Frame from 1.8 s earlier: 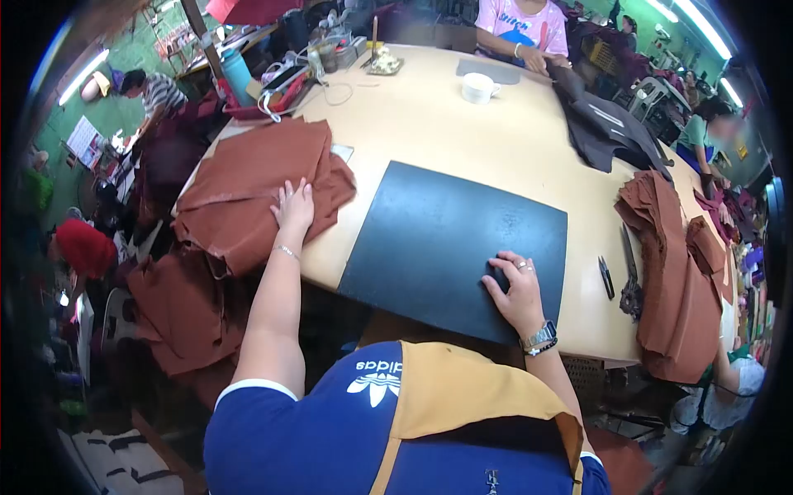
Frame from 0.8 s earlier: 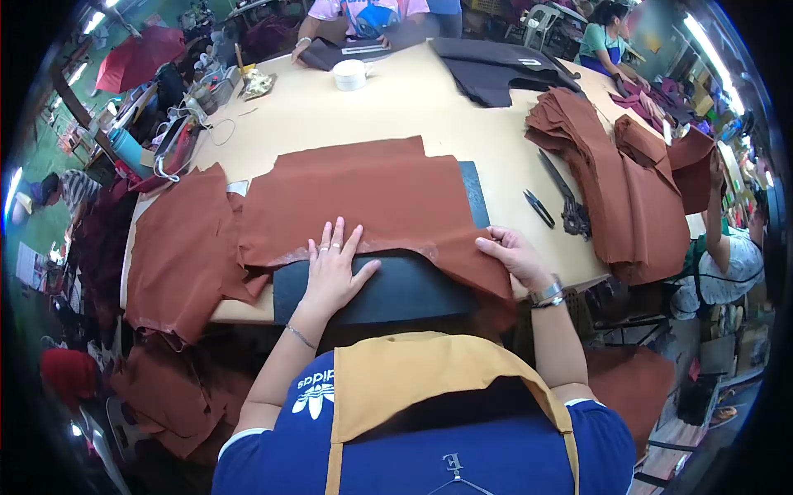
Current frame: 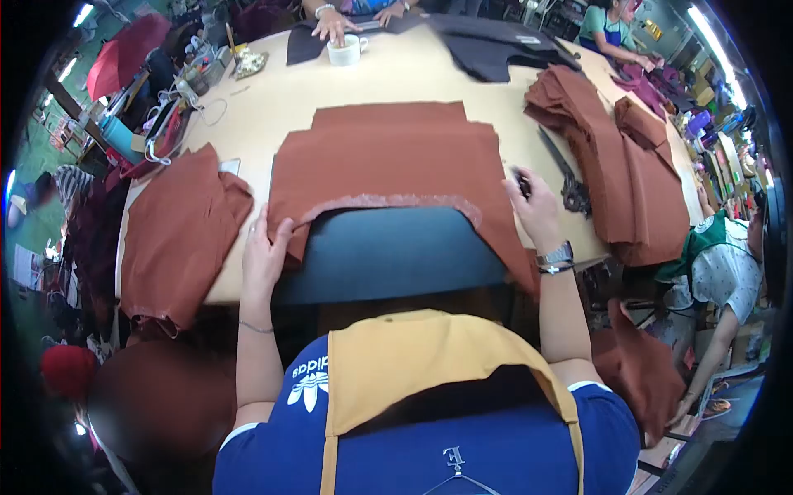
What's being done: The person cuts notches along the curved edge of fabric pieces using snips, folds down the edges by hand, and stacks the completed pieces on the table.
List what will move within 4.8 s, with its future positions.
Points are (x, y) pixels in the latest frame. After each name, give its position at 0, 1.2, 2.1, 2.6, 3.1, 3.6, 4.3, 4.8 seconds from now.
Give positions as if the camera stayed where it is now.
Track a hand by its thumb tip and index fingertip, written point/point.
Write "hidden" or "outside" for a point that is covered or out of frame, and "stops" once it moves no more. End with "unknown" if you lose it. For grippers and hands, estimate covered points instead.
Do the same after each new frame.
small black thread snips: (523, 184) (390, 221) (394, 215) (380, 208) (381, 210) (382, 212) (380, 212) (417, 190)
left hand: (287, 221)/(263, 204) (352, 258)/(392, 272) (331, 212)/(342, 214) (332, 214)/(343, 218) (335, 215)/(341, 214) (333, 215)/(342, 215) (332, 213)/(342, 214) (283, 265)/(275, 237)
right hand: (511, 185)/(518, 174) (376, 222)/(374, 231) (393, 194)/(376, 214) (378, 192)/(365, 208) (380, 194)/(366, 212) (381, 196)/(371, 215) (378, 197)/(368, 216) (406, 207)/(421, 191)

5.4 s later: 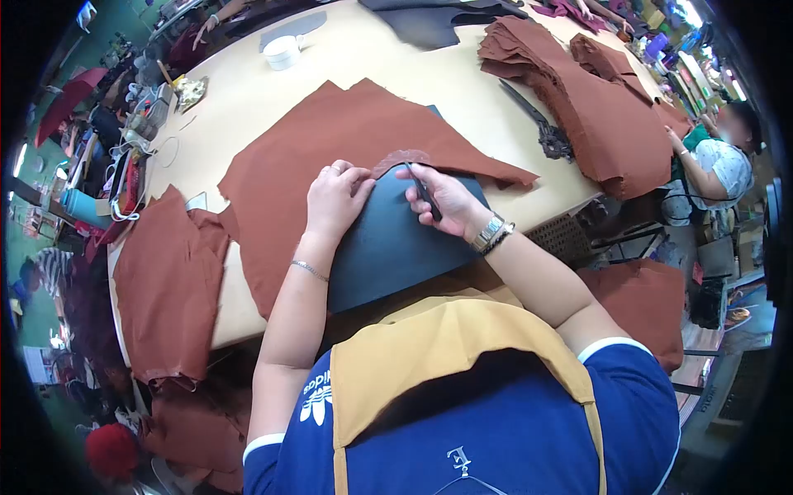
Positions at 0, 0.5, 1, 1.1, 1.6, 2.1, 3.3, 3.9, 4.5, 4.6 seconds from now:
rust-brown U-shaped fabric piece: (328, 146) (331, 141) (327, 141) (328, 140) (326, 141) (323, 139) (337, 235) (371, 236) stops
small black thread snips: (423, 192) (409, 176) (407, 181) (406, 180) (403, 180) hidden hidden (519, 137) stops
left hand: (368, 181)/(365, 173) (361, 176)/(358, 173) (359, 174)/(356, 171) (359, 174)/(356, 172) (360, 175)/(357, 172) (366, 185)/(363, 176) (361, 276)/(316, 232) (426, 194)/(412, 167) (396, 174)/(402, 172) (390, 174)/(398, 172)
right hand: (415, 165)/(400, 178) (404, 159)/(389, 170) (405, 163)/(390, 176) (403, 161)/(388, 174) (401, 161)/(387, 175) (422, 141)/(409, 151) (476, 184)/(470, 170) (434, 154)/(419, 146) (437, 168)/(429, 167) (438, 172)/(429, 169)

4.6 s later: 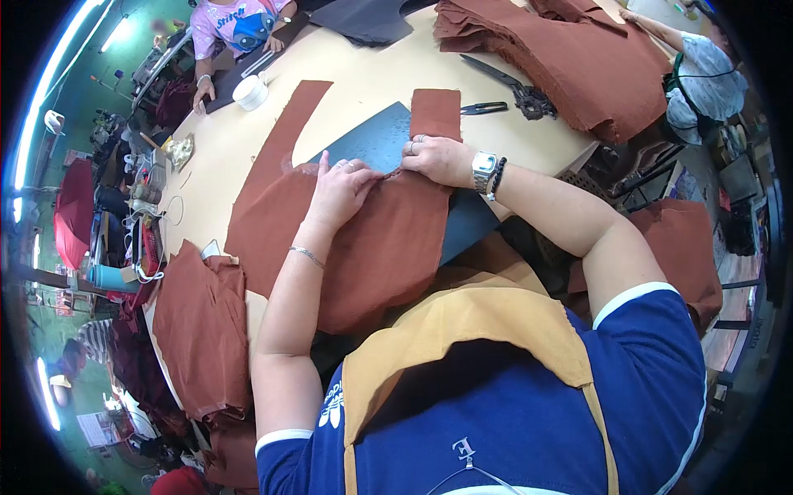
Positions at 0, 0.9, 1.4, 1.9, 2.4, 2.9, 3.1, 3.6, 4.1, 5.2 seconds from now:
rust-brown U-shaped fabric piece: (365, 241) (351, 245) (352, 246) (362, 244) (406, 212) (430, 221) (431, 222) (423, 230) (426, 228) (394, 256)
left hand: (369, 181)/(377, 177) (336, 180)/(347, 177) (334, 176)/(341, 173) (306, 185)/(304, 174) (385, 268)/(361, 217) (366, 206)/(350, 186) (358, 207)/(356, 195) (355, 220)/(355, 210) (354, 223)/(354, 211) (332, 264)/(335, 259)
right hand: (414, 166)/(406, 166) (398, 187)/(390, 177) (378, 184)/(359, 175) (425, 205)/(424, 187) (388, 111)/(377, 97) (385, 164)/(368, 156) (384, 163)/(368, 156) (387, 210)/(364, 178) (383, 187)/(369, 150) (372, 275)/(345, 239)

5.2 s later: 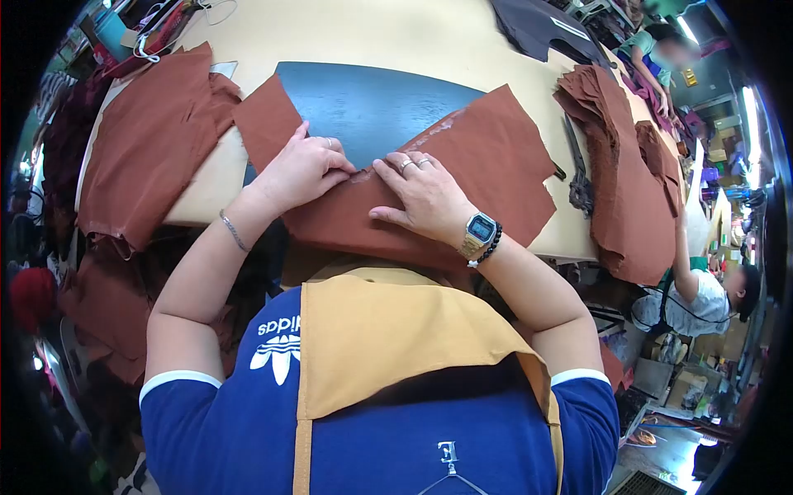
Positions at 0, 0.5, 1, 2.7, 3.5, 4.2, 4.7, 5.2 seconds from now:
rust-brown U-shaped fabric piece: (378, 208) (362, 207) (349, 204) hidden (107, 318) stops
rust-brown U-shaped fabric piece: (151, 142) (151, 142) (151, 142) (151, 142) (151, 142) (151, 142) (155, 118) (158, 117)
left hand: (344, 174)/(349, 172) (321, 171)/(336, 170) (317, 165)/(323, 164) unknown
right hand: (374, 213)/(375, 162) (366, 220)/(363, 167) (360, 222)/(353, 166) (418, 162)/(428, 121) unknown

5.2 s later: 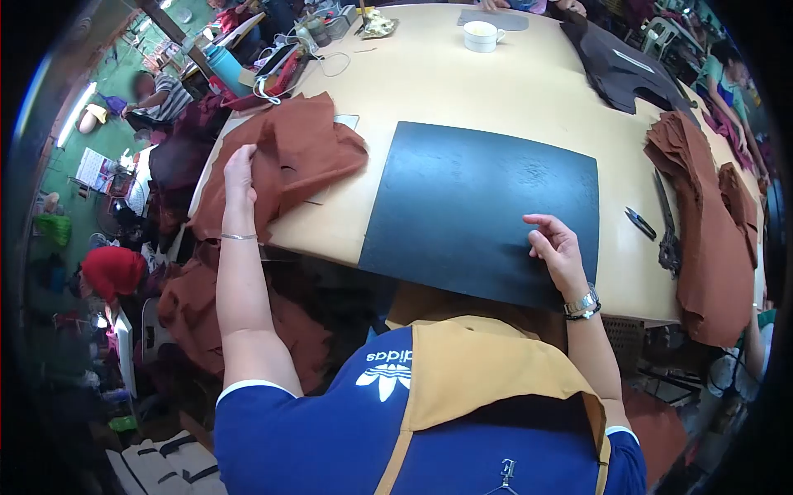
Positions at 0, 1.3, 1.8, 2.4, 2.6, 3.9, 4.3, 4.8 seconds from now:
rust-brown U-shaped fabric piece: (285, 155) (273, 168) (274, 166) (276, 164) (276, 164) (560, 154) stops
rust-brown fabric piece: hidden hidden hidden hidden hidden (487, 229) (480, 217) (293, 149)
left hand: (268, 152)/(270, 157) (312, 178)/(310, 181) (310, 176)/(312, 180) (325, 185)/(317, 187) (318, 182)/(312, 185) (466, 190)/(455, 144) (419, 160)/(417, 153) (286, 109)/(276, 94)
right hand: (529, 232)/(524, 218) (528, 233)/(522, 222) (527, 233)/(522, 222) (528, 232)/(522, 221) (528, 232)/(522, 222) (612, 201)/(598, 200) (598, 203)/(591, 216) (594, 218)/(581, 212)

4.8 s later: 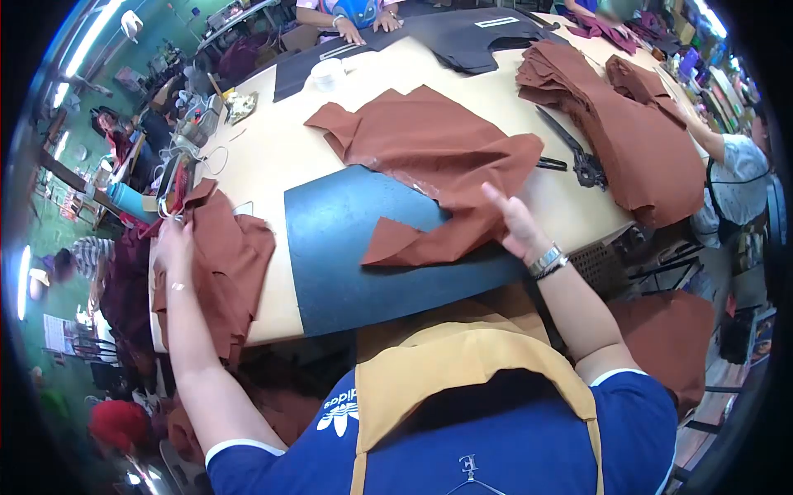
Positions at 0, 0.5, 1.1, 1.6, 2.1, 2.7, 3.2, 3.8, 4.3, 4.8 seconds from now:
small black thread snips: (551, 165) (551, 165) (551, 165) (541, 160) (464, 206) (386, 229) (382, 223) (380, 223) (379, 225) (389, 229)
rust-brown U-shaped fabric piece: (428, 146) (434, 154) (380, 169) (380, 138) (352, 162) (361, 158) (359, 157) stops
rust-brown fabric piece: (204, 260) (206, 279) stops
left hand: (189, 223)/(175, 213) (319, 142)/(319, 139) (350, 237)/(339, 203) (352, 189)/(323, 165) (295, 225)/(283, 222) (337, 236)/(330, 217) (335, 236)/(326, 215) (336, 235)/(327, 214) (336, 235)/(327, 214) (337, 250)/(326, 224)
right hand: (486, 188)/(473, 188) (507, 202)/(502, 191) (494, 186)/(489, 174) (551, 165)/(546, 154) (457, 186)/(447, 192) (377, 216)/(370, 236) (372, 212)/(368, 231) (373, 211)/(368, 231) (370, 214)/(367, 233) (383, 215)/(379, 236)

